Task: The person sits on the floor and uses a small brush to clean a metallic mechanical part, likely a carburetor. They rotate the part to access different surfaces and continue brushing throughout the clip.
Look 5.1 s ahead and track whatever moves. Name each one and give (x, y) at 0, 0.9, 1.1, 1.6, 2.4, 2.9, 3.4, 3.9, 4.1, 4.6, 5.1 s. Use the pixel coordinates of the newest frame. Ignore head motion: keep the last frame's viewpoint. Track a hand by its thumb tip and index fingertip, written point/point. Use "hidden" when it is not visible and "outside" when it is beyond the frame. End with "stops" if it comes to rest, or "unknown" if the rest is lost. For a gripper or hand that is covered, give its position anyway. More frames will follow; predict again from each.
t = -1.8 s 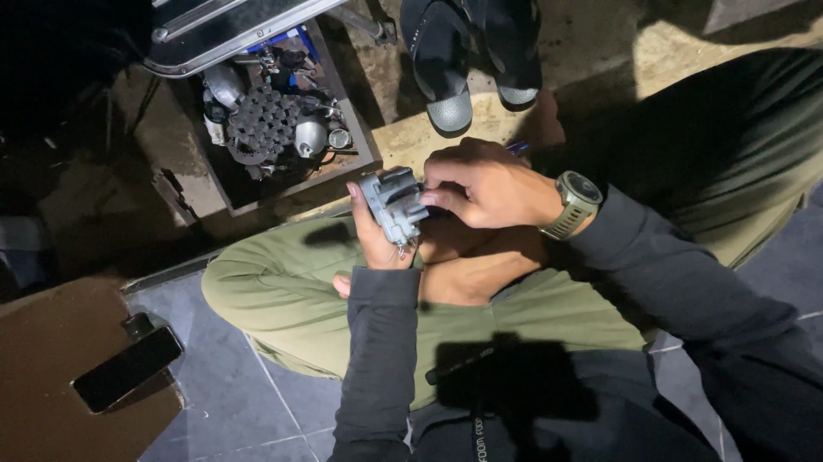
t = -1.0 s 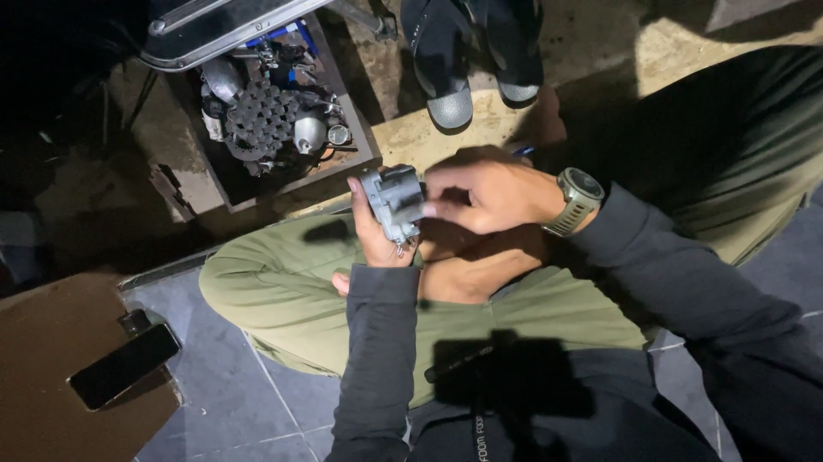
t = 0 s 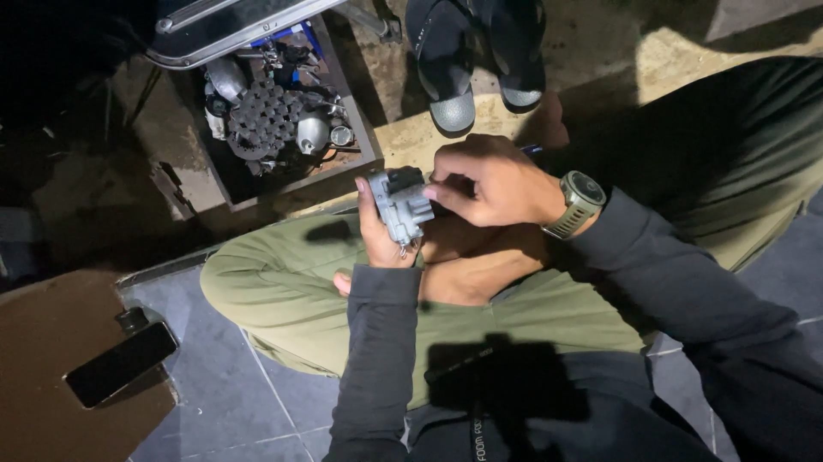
right hand: (432, 196)/(446, 188) (437, 206)/(449, 197) (437, 200)/(451, 192) (437, 202)/(454, 194) (444, 203)/(456, 195) (449, 200)/(462, 194) (435, 206)/(445, 192) (445, 202)/(454, 193) (439, 204)/(441, 194) (443, 193)/(444, 178) (443, 198)/(447, 188)

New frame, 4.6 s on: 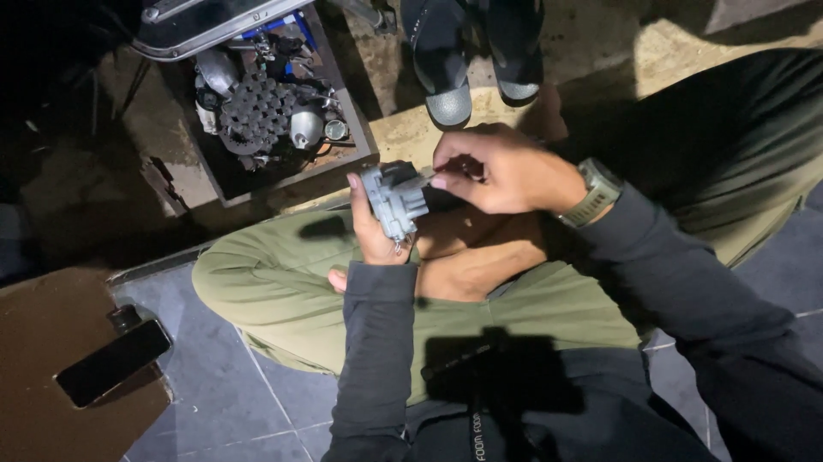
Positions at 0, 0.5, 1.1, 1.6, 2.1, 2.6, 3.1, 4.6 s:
grey metal carburetor part: (393, 200) (397, 199) (370, 200) (376, 196) (369, 184) (379, 179) (380, 176) (386, 180)
small blue-handled brush: (476, 162) (471, 164) (442, 179) (427, 147) (426, 147) (424, 137) (430, 133) (431, 145)
left hand: (348, 180)/(393, 166) (351, 176)/(395, 165) (321, 187)/(357, 166) (328, 184)/(366, 163) (326, 171)/(360, 156) (337, 164)/(360, 146) (339, 159)/(362, 146) (346, 158)/(370, 155)
right hand: (439, 189)/(441, 174) (439, 194)/(444, 184) (396, 204)/(400, 191) (409, 168)/(398, 160) (416, 167)/(391, 158) (423, 159)/(394, 149) (427, 156)/(398, 150) (425, 168)/(398, 156)

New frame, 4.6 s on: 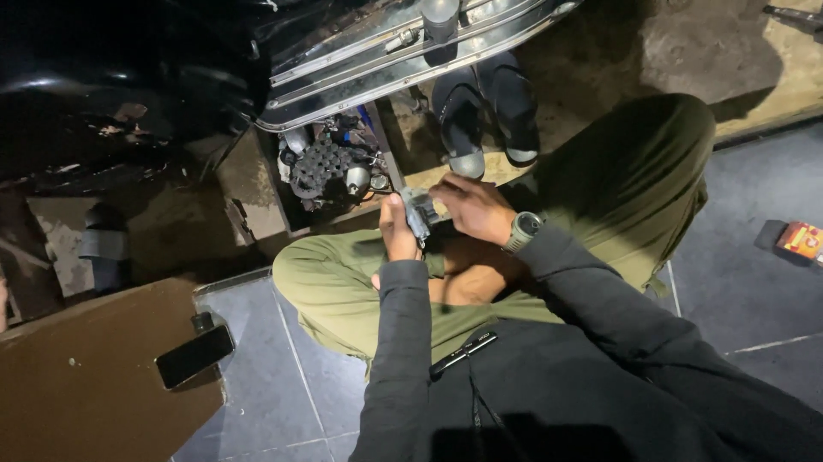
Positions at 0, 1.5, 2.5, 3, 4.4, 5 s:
grey metal carburetor part: (419, 214) (415, 229) (417, 241) (419, 247) stops
left hand: (391, 197)/(408, 196) (383, 212)/(408, 202) (387, 216)/(424, 214) (391, 224)/(413, 211) (396, 225)/(427, 216) (396, 223)/(429, 217)
right hand: (451, 204)/(432, 194) (467, 196)/(444, 188) (455, 197)/(444, 198) (457, 200)/(449, 199) (451, 204)/(441, 203) (456, 208)/(440, 208)

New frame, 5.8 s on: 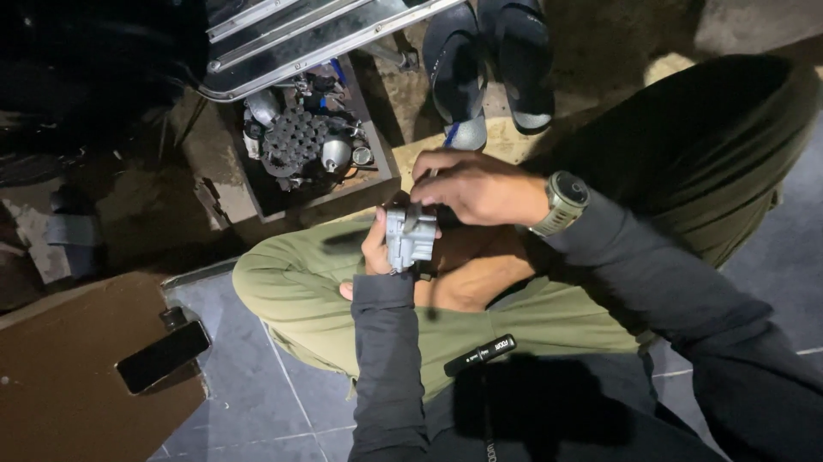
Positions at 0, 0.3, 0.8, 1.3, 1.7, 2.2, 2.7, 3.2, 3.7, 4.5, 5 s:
grey metal carburetor part: (410, 236) (409, 234) (407, 233) (404, 235) (405, 234) (405, 234) (403, 234) (409, 230) (411, 218) (412, 206) (415, 202)
small blue-handled brush: (432, 175) (440, 163) (444, 164) (439, 181) (452, 150) (447, 160) (447, 166) (457, 152) (455, 146) (461, 137) (468, 126)
left hand: (374, 210)/(412, 197) (375, 207)/(414, 197) (371, 207)/(403, 193) (368, 207)/(402, 193) (369, 211)/(397, 191) (368, 209)/(407, 204) (367, 210)/(397, 189) (380, 233)/(391, 196) (421, 224)/(396, 190) (406, 202)/(394, 181) (437, 210)/(397, 192)
right hand: (444, 203)/(419, 204) (448, 192)/(423, 193) (453, 192)/(424, 195) (450, 204)/(428, 208) (466, 176)/(433, 174) (464, 194)/(430, 195) (461, 200)/(427, 202) (469, 179)/(435, 175) (468, 178)/(432, 170) (466, 172)/(429, 162) (471, 165)/(440, 153)

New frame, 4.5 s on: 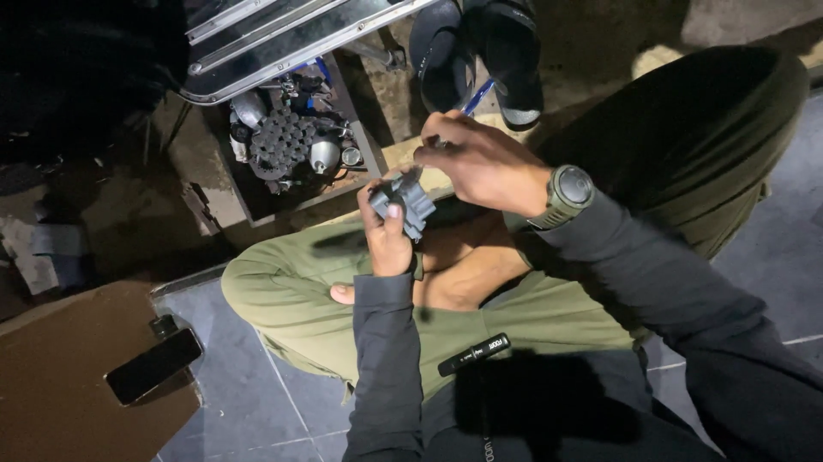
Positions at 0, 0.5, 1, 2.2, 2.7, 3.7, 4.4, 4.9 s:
grey metal carburetor part: (403, 205) (405, 201) (400, 195) (393, 194) stops
left hand: (396, 201)/(384, 180) (428, 208)/(386, 191) (425, 203)/(378, 180) (422, 198)/(370, 166) stops
right hand: (454, 169)/(417, 160) (459, 162)/(427, 150) (459, 168)/(422, 155) (456, 157)/(430, 148) (456, 172)/(417, 163) (457, 160)/(428, 151) (455, 170)/(425, 158) (451, 159)/(429, 150)

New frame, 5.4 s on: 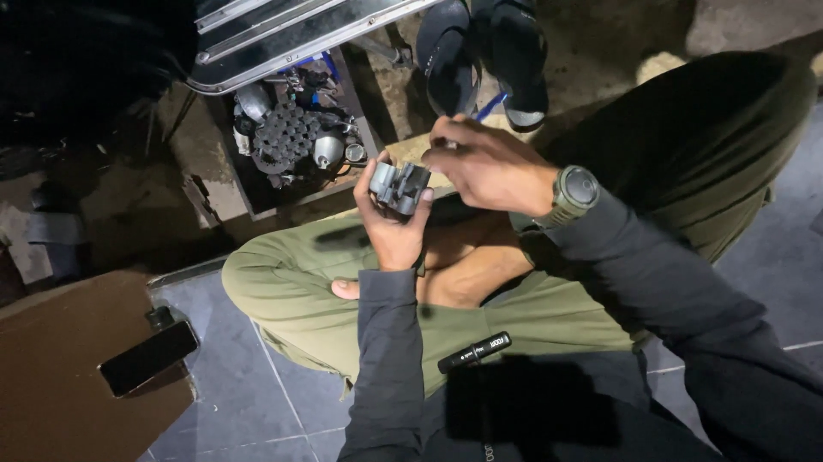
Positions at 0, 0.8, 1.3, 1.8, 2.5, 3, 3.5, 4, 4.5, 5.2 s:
grey metal carburetor part: (399, 187) (398, 188) (395, 186) (398, 187) (395, 185) (395, 187) (396, 185) (300, 153) (248, 118) (258, 108)
small blue-handled brush: (458, 139) (463, 135) (464, 136) (456, 151) (467, 137) (459, 151) (465, 146) (459, 131) (444, 130) (440, 131)
left hand: (431, 193)/(375, 161) (430, 194)/(375, 161) (428, 193)/(372, 161) (430, 192)/(373, 160) (428, 193)/(373, 161) (429, 193)/(371, 161) (428, 193)/(372, 161) (325, 162)/(271, 139) (271, 122)/(244, 114) (295, 141)/(263, 134)
right hand: (456, 172)/(427, 162) (450, 167)/(434, 156) (452, 160)/(436, 152) (437, 172)/(436, 164) (449, 156)/(444, 150) (442, 173)/(437, 168) (446, 168)/(440, 161) (430, 140)/(429, 132) (422, 140)/(419, 129) (420, 140)/(416, 128)

